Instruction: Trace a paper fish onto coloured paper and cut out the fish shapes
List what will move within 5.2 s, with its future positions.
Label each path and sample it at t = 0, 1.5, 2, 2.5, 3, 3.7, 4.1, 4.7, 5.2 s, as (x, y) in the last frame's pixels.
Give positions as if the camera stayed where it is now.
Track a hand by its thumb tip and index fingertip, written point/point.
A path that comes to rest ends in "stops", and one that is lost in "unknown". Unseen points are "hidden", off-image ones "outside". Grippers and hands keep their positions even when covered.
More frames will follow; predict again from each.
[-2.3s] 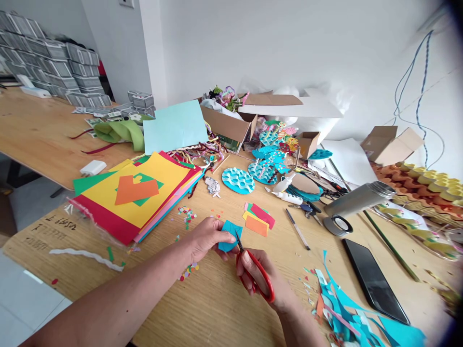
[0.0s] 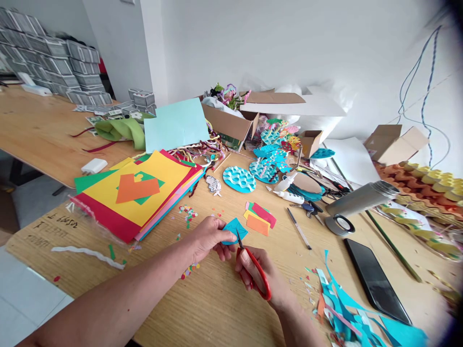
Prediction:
small blue paper piece: (234, 231) (235, 237) (234, 236) (234, 241) stops
right hand: (239, 251)/(237, 271) (250, 247)/(238, 274) (244, 250)/(234, 269) (248, 254)/(238, 278) (246, 253)/(239, 278) (245, 250)/(240, 276) stops

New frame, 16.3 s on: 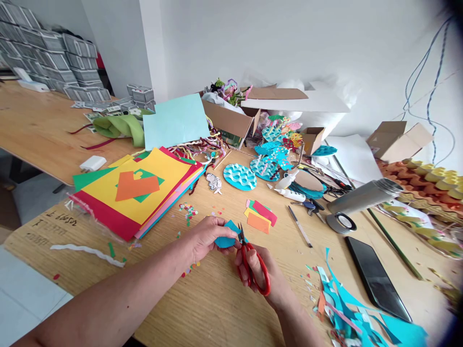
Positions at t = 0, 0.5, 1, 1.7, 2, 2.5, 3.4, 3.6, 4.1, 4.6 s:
small blue paper piece: (227, 234) (229, 224) stops
left hand: (240, 235)/(239, 236) (236, 229)/(234, 230) (236, 229)/(232, 231) (235, 230)/(230, 232) (234, 230)/(229, 232) (233, 230)/(228, 233) (237, 231)/(232, 233) stops

